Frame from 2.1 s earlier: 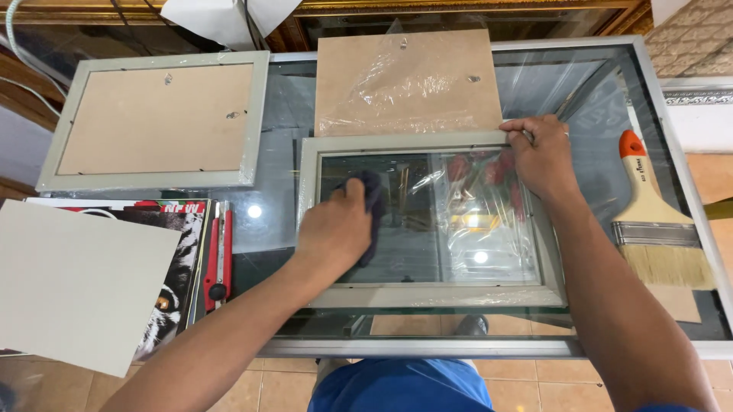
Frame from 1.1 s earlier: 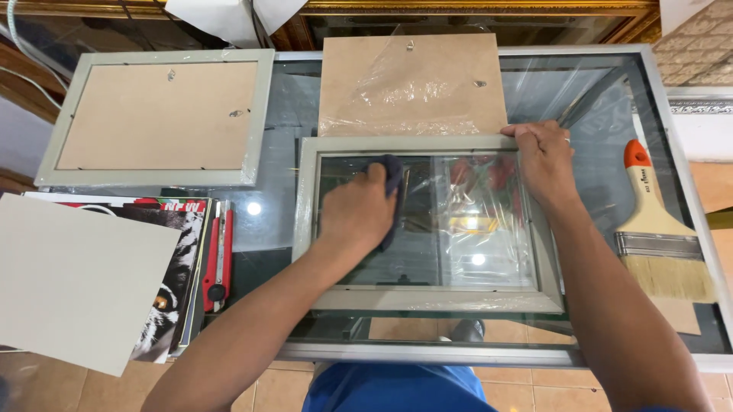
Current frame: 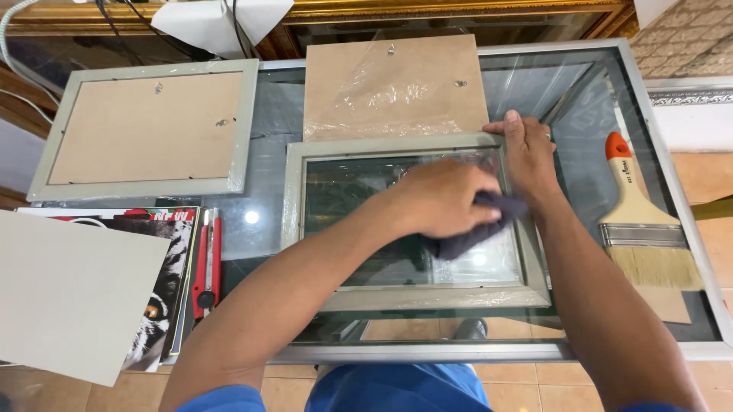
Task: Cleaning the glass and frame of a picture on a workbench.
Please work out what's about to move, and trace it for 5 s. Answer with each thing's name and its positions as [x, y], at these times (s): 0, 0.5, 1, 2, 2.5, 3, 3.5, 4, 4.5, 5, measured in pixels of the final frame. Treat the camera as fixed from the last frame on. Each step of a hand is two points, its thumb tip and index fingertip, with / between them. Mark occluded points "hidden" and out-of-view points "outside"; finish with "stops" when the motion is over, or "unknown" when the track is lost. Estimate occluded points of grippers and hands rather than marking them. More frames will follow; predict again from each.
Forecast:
dark blue cleaning cloth: [479, 227] [493, 243] [458, 199] [395, 169] [379, 243] [391, 181] [413, 200] [391, 248] [378, 244] [375, 241]
left hand: [488, 218]/[492, 205] [485, 250]/[491, 235] [445, 209]/[459, 197] [376, 182]/[403, 175] [368, 249]/[383, 239] [384, 190]/[389, 153] [379, 220]/[395, 204] [377, 240]/[373, 234] [380, 239]/[377, 224] [394, 240]/[375, 239]
right hand: [515, 112]/[487, 126] [514, 113]/[487, 129] [511, 113]/[488, 127] [485, 141]/[489, 135] [482, 140]/[487, 135] [403, 204]/[411, 121] [430, 201]/[420, 155] [410, 234]/[402, 237] [398, 244]/[389, 264] [373, 260]/[367, 209]

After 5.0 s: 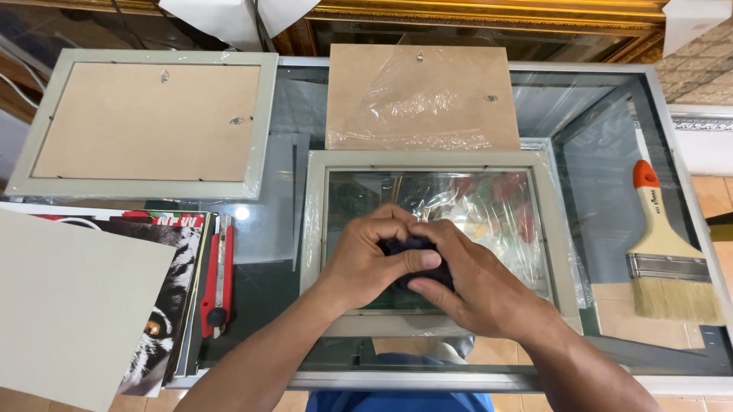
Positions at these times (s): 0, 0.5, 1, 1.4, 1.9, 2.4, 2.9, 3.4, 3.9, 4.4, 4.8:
dark blue cleaning cloth: [417, 261] [519, 192] [341, 204] [514, 204] [348, 194] [424, 212] [406, 224] [386, 230] [523, 243] [339, 267] [532, 269]
left hand: [437, 261]/[414, 258] [320, 170]/[307, 152] [331, 164]/[316, 156] [329, 166]/[319, 155] [324, 166]/[319, 157] stops
right hand: [415, 282]/[410, 226] [533, 190]/[532, 171] [363, 214]/[358, 193] [516, 202]/[491, 193] [354, 213]/[356, 175] [424, 220]/[434, 191] [414, 242]/[408, 212] [393, 242]/[400, 209] [509, 258]/[520, 221] [350, 298]/[347, 251] [527, 291]/[532, 248]

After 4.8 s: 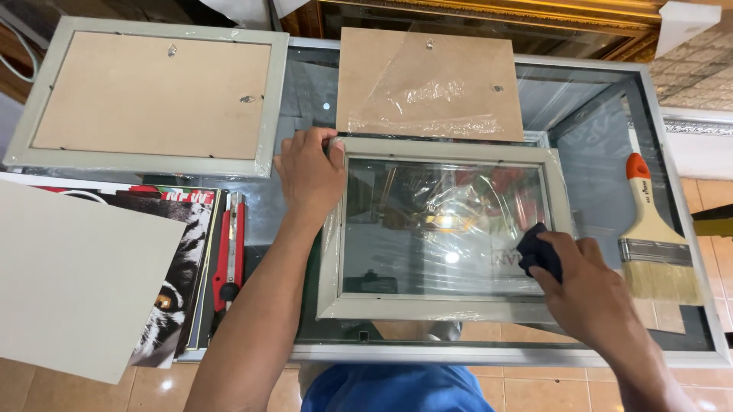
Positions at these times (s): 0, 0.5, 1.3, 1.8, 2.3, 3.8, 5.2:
dark blue cleaning cloth: [538, 253] [355, 190] [528, 202] [401, 262] [547, 260] [525, 195] [390, 189]
left hand: [337, 145]/[333, 135] [334, 144]/[334, 139] [346, 147]/[333, 137] [349, 146]/[335, 139] stops
right hand: [533, 273]/[539, 233] [363, 203]/[362, 182] [536, 220]/[526, 190] [418, 282]/[395, 264] [542, 280]/[528, 250] [513, 206]/[521, 181] [392, 199]/[396, 170]

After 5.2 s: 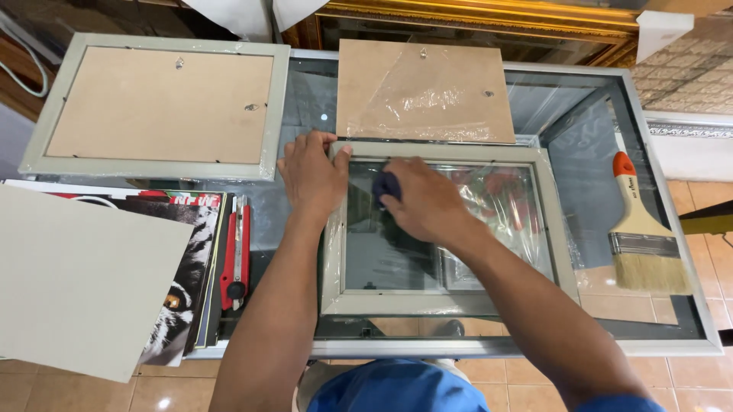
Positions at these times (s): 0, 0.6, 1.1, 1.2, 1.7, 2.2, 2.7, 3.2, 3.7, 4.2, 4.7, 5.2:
dark blue cleaning cloth: [386, 190] [361, 186] [515, 186] [487, 188] [441, 190] [366, 178] [516, 192] [411, 213] [386, 209] [527, 194] [360, 201] [380, 187]
right hand: [388, 199]/[391, 172] [369, 200]/[374, 173] [508, 198]/[521, 176] [476, 200]/[496, 183] [437, 204]/[445, 178] [372, 190]/[384, 169] [506, 204]/[522, 186] [411, 226]/[417, 196] [388, 223]/[397, 196] [517, 204]/[525, 182] [367, 220]/[359, 194] [383, 199]/[382, 175]

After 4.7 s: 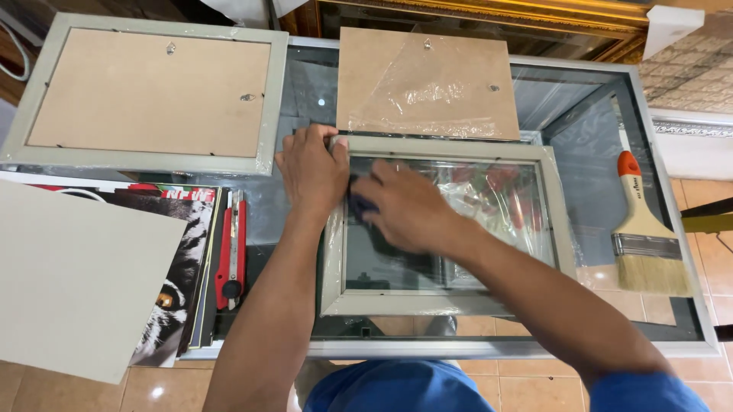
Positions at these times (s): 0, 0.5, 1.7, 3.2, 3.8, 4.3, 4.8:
dark blue cleaning cloth: [362, 203] [382, 187] [470, 184] [497, 188] [512, 183] [360, 190] [437, 186]
right hand: [368, 222]/[360, 195] [385, 200]/[385, 175] [465, 199]/[477, 181] [486, 200]/[502, 177] [498, 195]/[511, 172] [366, 207]/[373, 178] [433, 199]/[449, 173]

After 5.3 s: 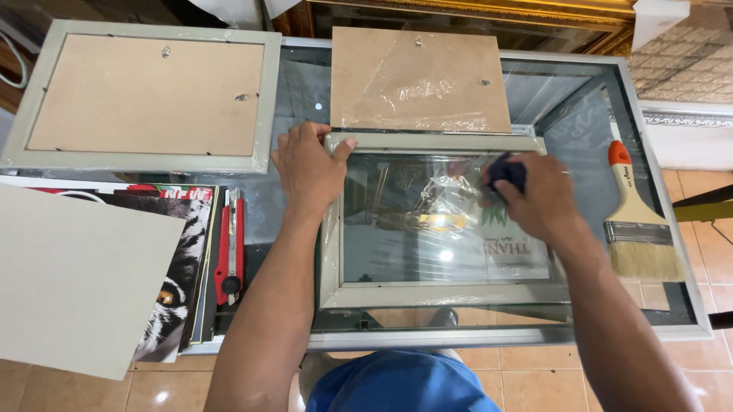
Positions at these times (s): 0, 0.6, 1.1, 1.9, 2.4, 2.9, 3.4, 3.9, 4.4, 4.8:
dark blue cleaning cloth: [505, 177] [393, 176] [388, 194] [521, 255] [397, 243] [390, 217] [513, 203] [401, 176] [503, 168] [444, 241]
right hand: [492, 187]/[505, 164] [392, 189]/[396, 161] [396, 203]/[400, 176] [525, 274]/[505, 249] [406, 263]/[392, 237] [400, 237]/[387, 208] [510, 219]/[505, 193] [403, 189]/[399, 163] [507, 183]/[501, 161] [469, 261]/[448, 229]

